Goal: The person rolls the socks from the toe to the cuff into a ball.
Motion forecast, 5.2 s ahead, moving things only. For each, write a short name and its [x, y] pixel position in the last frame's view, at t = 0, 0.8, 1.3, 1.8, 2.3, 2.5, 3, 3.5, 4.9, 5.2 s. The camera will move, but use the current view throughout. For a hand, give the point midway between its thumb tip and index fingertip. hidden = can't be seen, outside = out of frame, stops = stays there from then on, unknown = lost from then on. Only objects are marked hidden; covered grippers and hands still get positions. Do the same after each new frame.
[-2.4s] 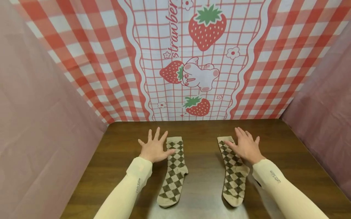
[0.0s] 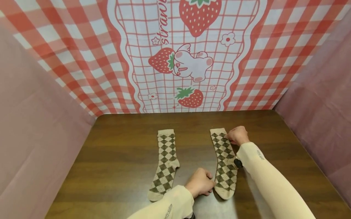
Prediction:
beige and brown argyle sock: [225, 162] [225, 161] [225, 160] [223, 156] [219, 153] [217, 152] [211, 152] [202, 151] [178, 155] [175, 155]
left hand: [217, 182] [217, 183] [216, 182] [214, 180] [209, 176] [207, 176] [200, 176] [191, 175] [165, 181] [161, 182]
right hand: [229, 135] [230, 135] [231, 132] [231, 129] [228, 126] [226, 125] [220, 125] [213, 123] [189, 124] [186, 124]

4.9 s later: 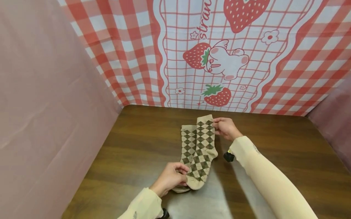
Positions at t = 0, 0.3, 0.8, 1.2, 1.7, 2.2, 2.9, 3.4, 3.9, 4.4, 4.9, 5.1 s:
beige and brown argyle sock: [205, 152] [201, 151] [195, 153] [192, 153] [190, 155] stops
left hand: [192, 176] [188, 176] [182, 178] [179, 179] [177, 180] [177, 181] [179, 178] [180, 174] [185, 171] [185, 181] [185, 187] [185, 187]
right hand: [215, 122] [212, 122] [205, 123] [201, 124] [198, 126] [197, 129] [198, 129] [201, 128] [200, 139] [195, 172] [192, 189] [191, 190]

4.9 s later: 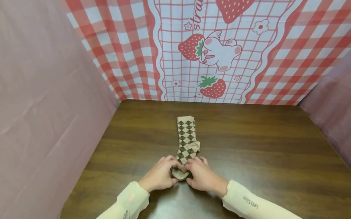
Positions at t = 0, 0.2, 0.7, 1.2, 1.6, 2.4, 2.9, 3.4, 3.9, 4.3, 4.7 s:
left hand: [182, 174] [182, 174] [181, 175] [182, 176] [183, 170] [181, 167] [184, 168] stops
right hand: [189, 176] [189, 177] [189, 177] [190, 174] [189, 172] [190, 169] [188, 169] [188, 172] [188, 172] [188, 170] [189, 169]

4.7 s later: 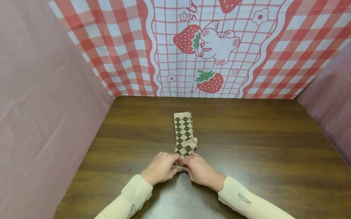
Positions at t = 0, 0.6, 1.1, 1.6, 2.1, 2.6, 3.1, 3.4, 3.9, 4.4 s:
right hand: [187, 168] [187, 166] [187, 166] [186, 169] [189, 167] [190, 166] [189, 165] [189, 165] [189, 163] [193, 163]

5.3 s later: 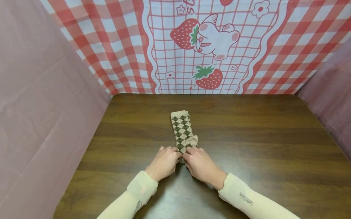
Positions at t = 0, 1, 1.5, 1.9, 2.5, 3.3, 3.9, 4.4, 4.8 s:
right hand: [189, 161] [192, 158] [192, 157] [195, 158] [189, 156] [190, 155] stops

